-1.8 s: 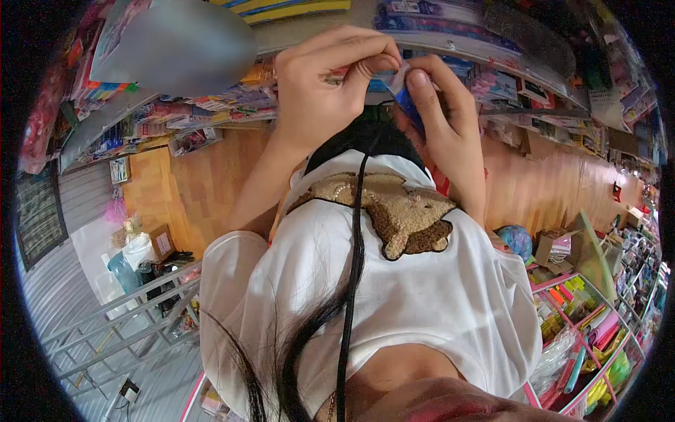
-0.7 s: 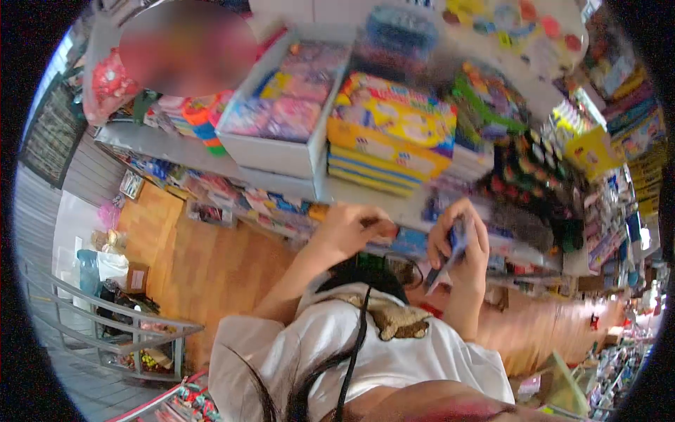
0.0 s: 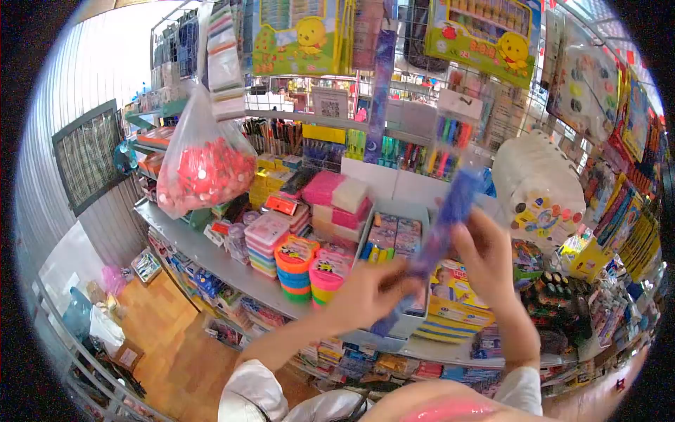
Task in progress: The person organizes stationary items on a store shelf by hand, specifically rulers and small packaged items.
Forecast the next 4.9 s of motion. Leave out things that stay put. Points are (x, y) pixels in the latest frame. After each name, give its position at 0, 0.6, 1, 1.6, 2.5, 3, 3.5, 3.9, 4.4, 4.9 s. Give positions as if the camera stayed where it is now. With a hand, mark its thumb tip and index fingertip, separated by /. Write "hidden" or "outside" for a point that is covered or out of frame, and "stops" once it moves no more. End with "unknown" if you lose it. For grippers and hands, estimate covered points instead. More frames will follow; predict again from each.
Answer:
purple packaged ruler: (430, 251) (373, 108) (373, 109) (376, 97) hidden hidden hidden hidden hidden hidden
purple packaged ruler with moon print: hidden hidden hidden hidden (517, 344) (513, 347) (504, 360) (505, 366) (510, 388) (513, 389)
left hand: (418, 284)/(406, 279) (379, 103)/(368, 115) (377, 99)/(366, 113) (376, 117)/(360, 129) (506, 351)/(506, 338) (502, 347)/(502, 341) (489, 360)/(477, 366) (478, 391)/(469, 400) (473, 401)/(461, 415) (518, 387)/(511, 381)
right hand: (458, 221)/(447, 220) (387, 37)/(387, 48) (380, 40)/(385, 51) (391, 71)/(402, 95) (541, 367)/(534, 369) (529, 360)/(532, 352) (528, 350)/(534, 341) (525, 350)/(531, 341) (551, 366)/(542, 366) (529, 381)/(516, 380)

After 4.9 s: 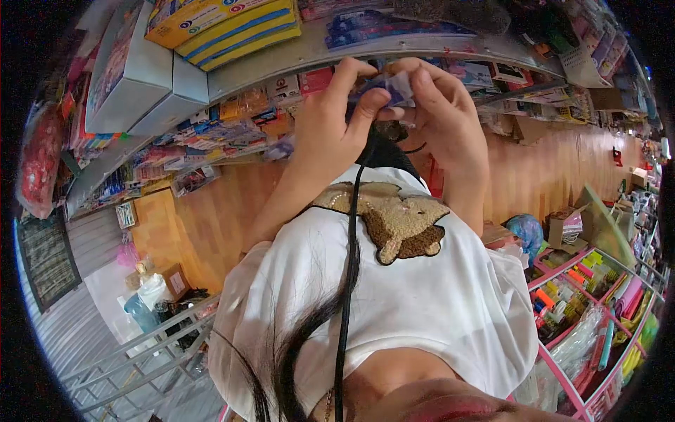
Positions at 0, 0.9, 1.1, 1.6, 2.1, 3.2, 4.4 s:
purple packaged ruler with moon print: (371, 95) (359, 120) (348, 125) (346, 133) (343, 142) (336, 129) (330, 132)
left hand: (390, 89)/(373, 76) (368, 113)/(353, 106) (380, 116)/(365, 107) (380, 118)/(374, 121) (383, 128)/(382, 133) (372, 103)/(368, 96) (362, 103)/(356, 98)
right hand: (416, 71)/(386, 70) (397, 104)/(375, 103) (400, 94)/(374, 101) (401, 99)/(383, 115) (394, 120)/(385, 129) (389, 106)/(393, 95) (371, 97)/(381, 87)

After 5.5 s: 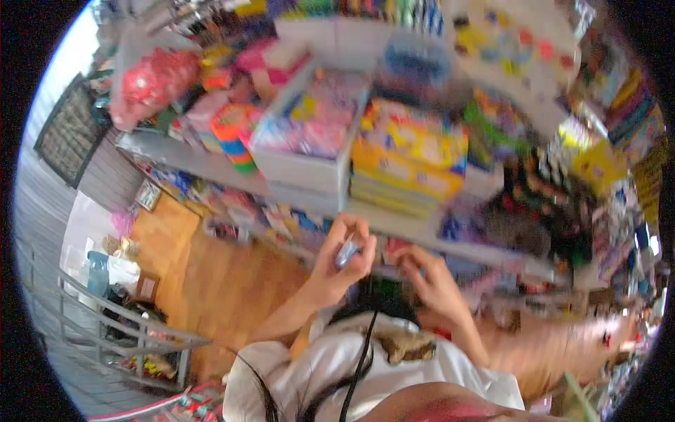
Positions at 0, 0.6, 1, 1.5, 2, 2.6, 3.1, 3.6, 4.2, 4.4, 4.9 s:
purple packaged ruler with moon print: (346, 253) outside outside outside outside outside hidden hidden hidden hidden hidden
blue and pink galaxy packaged ruler: hidden hidden hidden hidden hidden hidden (490, 248) (488, 244) (487, 264) (502, 279) (482, 290)
gray fuzzy pencil case: (517, 230) (517, 230) (517, 230) (517, 230) (517, 230) (517, 230) (517, 230) (527, 241) (521, 244) stops
left hand: (357, 265)/(366, 236) outside unknown
right hand: (402, 265)/(399, 257) outside outside outside outside (278, 24)/(310, 6) (535, 256)/(531, 247) (511, 250)/(516, 234) (536, 275)/(532, 258) (521, 278)/(501, 260) (482, 288)/(474, 291)

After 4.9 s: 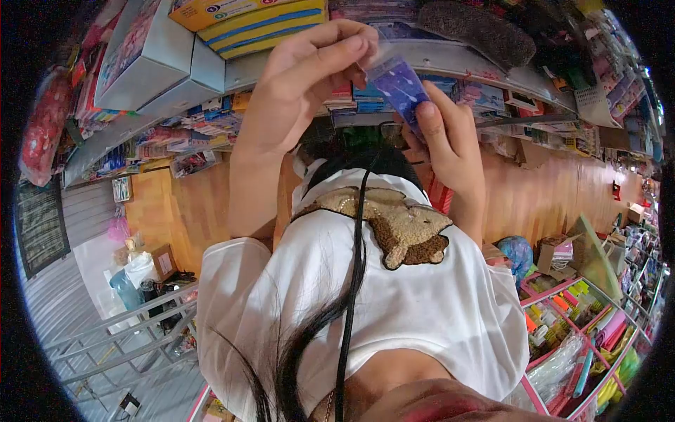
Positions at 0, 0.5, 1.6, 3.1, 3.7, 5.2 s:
blue and pink galaxy packaged ruler: (409, 100) (404, 124) (404, 139) (404, 131) (418, 146) (393, 150)
left hand: (352, 40)/(376, 43) (340, 77)/(384, 74) (383, 110)/(375, 93) (380, 97)/(382, 87) (365, 90)/(370, 75) (341, 102)/(349, 96)
right hand: (414, 99)/(408, 108) (414, 122)/(412, 134) (407, 109)/(397, 104) (407, 96)/(404, 99) (416, 99)/(399, 86) (381, 112)/(382, 124)

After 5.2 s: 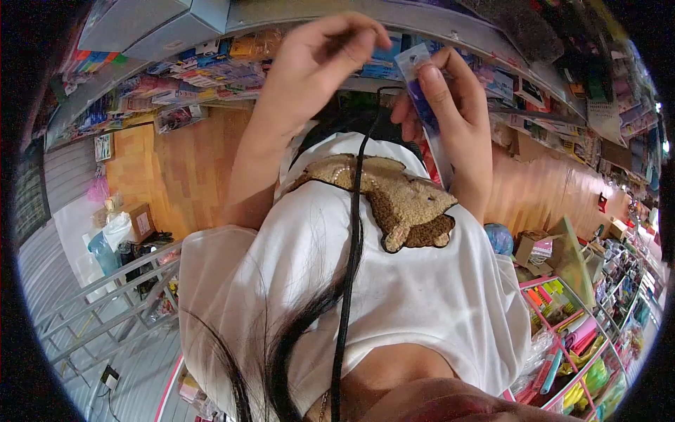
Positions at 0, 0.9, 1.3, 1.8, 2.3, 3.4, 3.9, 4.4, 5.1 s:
blue and pink galaxy packaged ruler: (427, 111) (319, 84) outside hidden hidden hidden hidden hidden hidden
left hand: (383, 45)/(388, 43) (278, 56)/(276, 48) (107, 84)/(99, 89) unknown
right hand: (423, 67)/(418, 81) (306, 58)/(313, 64) unknown

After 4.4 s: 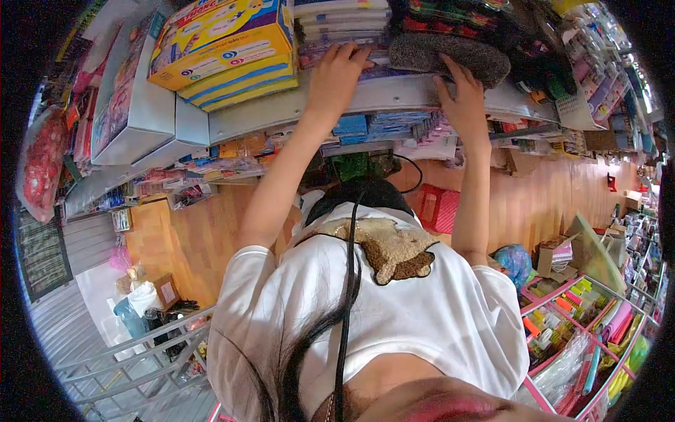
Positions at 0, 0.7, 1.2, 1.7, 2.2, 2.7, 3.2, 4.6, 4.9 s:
blue packaged ruler: (378, 65) (361, 86) (380, 122) (335, 156) (338, 165) (348, 175) (358, 193) (370, 212) (349, 210)
gray fuzzy pencil case: (449, 57) (467, 61) (450, 70) stops
left hand: (366, 64)/(366, 50) (279, 139)/(275, 138) (308, 163)/(312, 156) (274, 128)/(296, 127) (277, 145)/(316, 130) (301, 160)/(320, 165) (334, 174)/(332, 157) (349, 196)/(337, 168) (348, 182)/(341, 171)
right hand: (438, 78)/(445, 55) (442, 66)/(451, 55) (430, 113)/(389, 76) (331, 165)/(335, 140) (341, 169)/(341, 153) (358, 174)/(349, 161) (353, 182)/(345, 173) (371, 183)/(368, 170) (362, 181)/(362, 167)

